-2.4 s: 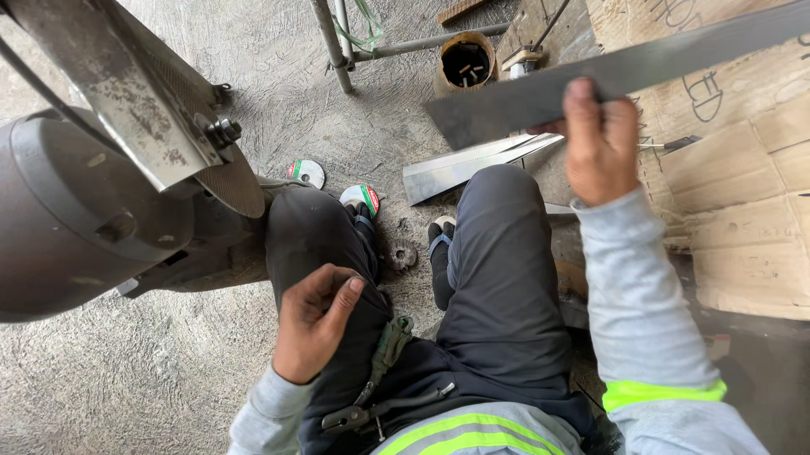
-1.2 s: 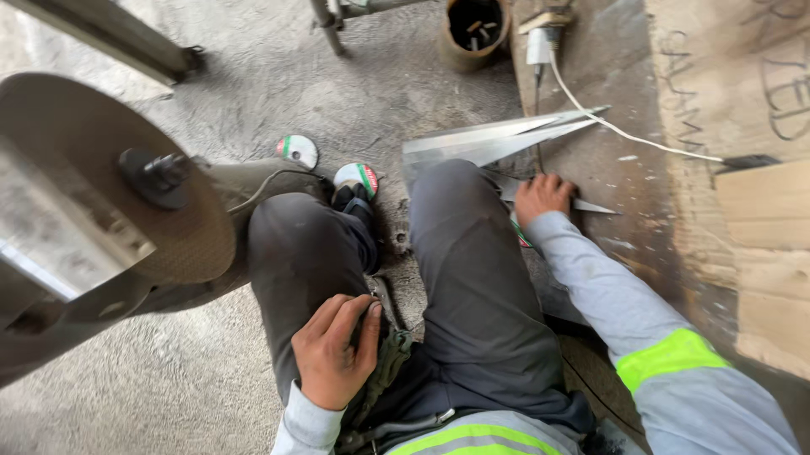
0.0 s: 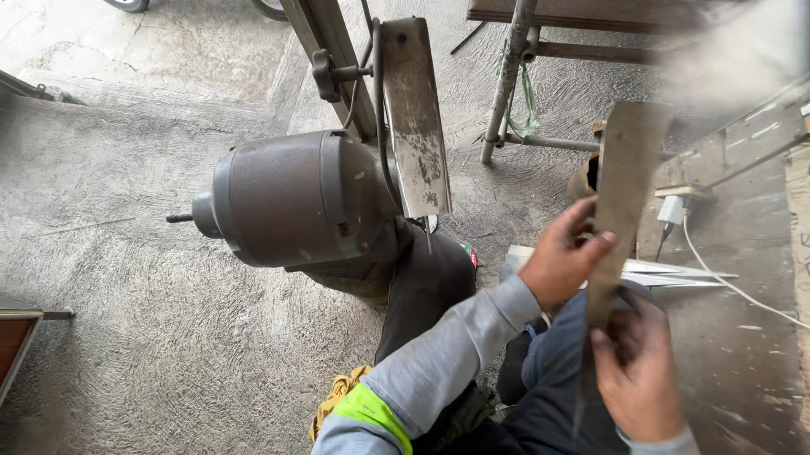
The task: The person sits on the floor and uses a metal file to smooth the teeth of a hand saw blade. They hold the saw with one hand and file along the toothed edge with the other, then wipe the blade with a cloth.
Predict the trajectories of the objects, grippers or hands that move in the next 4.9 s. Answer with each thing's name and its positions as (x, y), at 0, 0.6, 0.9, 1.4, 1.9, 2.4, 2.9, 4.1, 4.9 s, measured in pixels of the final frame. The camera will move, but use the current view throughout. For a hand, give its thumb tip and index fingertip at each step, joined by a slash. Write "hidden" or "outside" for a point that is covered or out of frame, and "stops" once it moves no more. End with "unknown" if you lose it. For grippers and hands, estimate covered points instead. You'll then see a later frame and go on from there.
tapered steel saw blade: (613, 240) (546, 205) (562, 197) (562, 205) (554, 273) (511, 391) (498, 399) (498, 396) (505, 398)
worn brown abrasive disc: hidden hidden hidden hidden (623, 251) (617, 327) (566, 341) (542, 366) (550, 368)
left hand: (616, 238)/(607, 201) (556, 204)/(559, 198) (567, 197)/(578, 199) (561, 210)/(572, 200) (555, 285)/(568, 259) (523, 402)/(527, 383) (507, 406)/(512, 395) (510, 392)/(517, 381) (517, 397)/(521, 387)
right hand: (594, 328)/(620, 284) (538, 237)/(537, 230) (559, 235)/(558, 212) (559, 231)/(573, 213) (643, 222)/(626, 236) (618, 336)/(633, 349) (581, 340)/(597, 344) (569, 355)/(587, 351) (574, 358)/(598, 355)

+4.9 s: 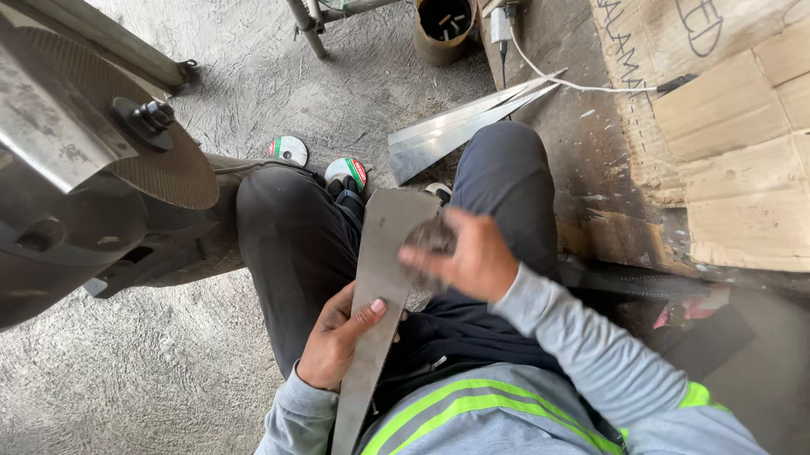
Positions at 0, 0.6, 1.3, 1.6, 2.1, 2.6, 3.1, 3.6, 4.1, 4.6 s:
tapered steel saw blade: (377, 306) (375, 292) (373, 262) (385, 261) (381, 236) (375, 240) (386, 265) (400, 284) (372, 193) (378, 156)
worn brown abrasive disc: (429, 252) (412, 277) (406, 286) (440, 202) (412, 249) (404, 289) (454, 156) (471, 178) (394, 328) (393, 289)
left hand: (381, 301)/(394, 287) (376, 278)/(391, 263) (373, 243)/(389, 232) (382, 239)/(396, 231) (379, 215)/(392, 205) (373, 216)/(388, 208) (384, 251)/(398, 241) (381, 356)/(399, 335) (359, 258)/(377, 240) (362, 218)/(377, 202)
right hand: (408, 238)/(442, 220) (396, 249)/(428, 226) (389, 276)/(416, 248) (405, 229)/(437, 219) (393, 256)/(419, 236) (382, 269)/(412, 243) (437, 147)/(447, 146) (452, 172)/(457, 156) (376, 316)/(400, 276) (365, 292)/(385, 253)

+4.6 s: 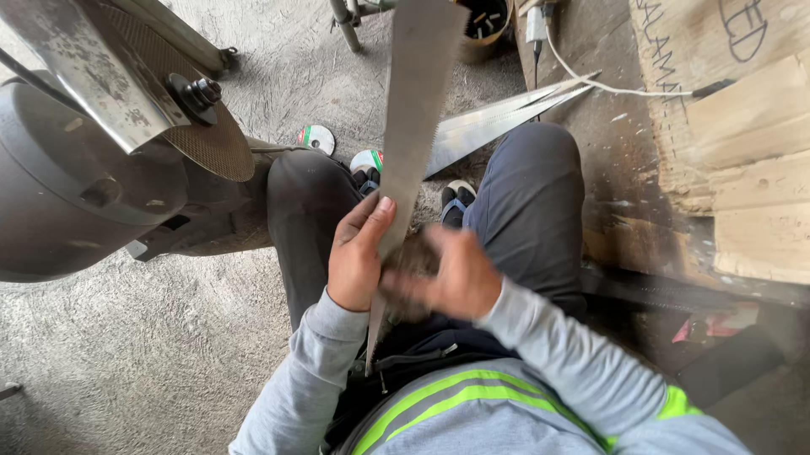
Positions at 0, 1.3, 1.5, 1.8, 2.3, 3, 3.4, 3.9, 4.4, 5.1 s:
tapered steel saw blade: (408, 145) (413, 125) (403, 121) (411, 121) (435, 143) (400, 109) (388, 99) (377, 97) (396, 100) (385, 95)
worn brown abrasive disc: (413, 276) (434, 244) (419, 293) (423, 286) (453, 207) (426, 288) (429, 285) (426, 307) (428, 281) (443, 274)
left hand: (387, 205)/(402, 191) (396, 169)/(407, 162) (394, 164)/(407, 160) (401, 173)/(413, 159) (411, 183)/(424, 172) (394, 144)/(403, 144) (382, 131)/(391, 132) (374, 118)/(384, 118) (387, 125)/(395, 128) (392, 128)/(400, 126)
right hand: (386, 275)/(407, 240) (410, 264)/(432, 251) (402, 282)/(428, 264) (402, 267)/(435, 251) (419, 217)/(446, 210) (406, 277)/(437, 265) (409, 283)/(445, 269) (405, 291)/(435, 266) (405, 294)/(436, 272) (423, 262)/(441, 244)

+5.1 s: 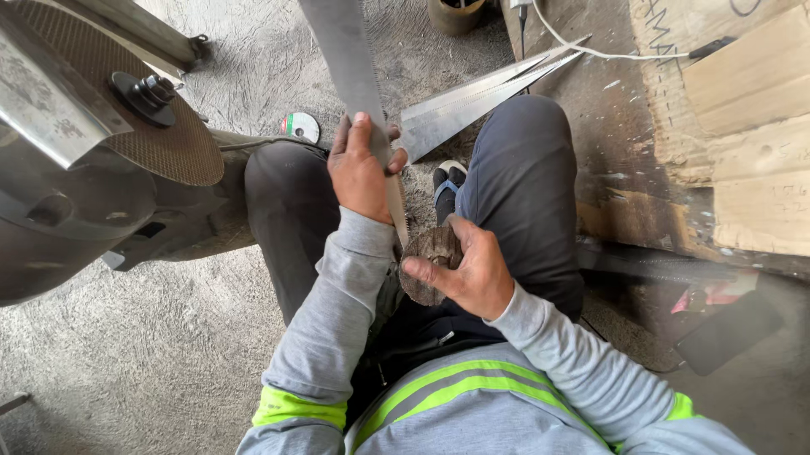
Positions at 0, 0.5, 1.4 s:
tapered steel saw blade: (357, 82) (364, 88) (391, 99)
worn brown abrasive disc: (430, 265) (443, 271) (423, 242)
right hand: (408, 255)/(428, 234) (418, 279)/(450, 249) (395, 263)/(421, 242)

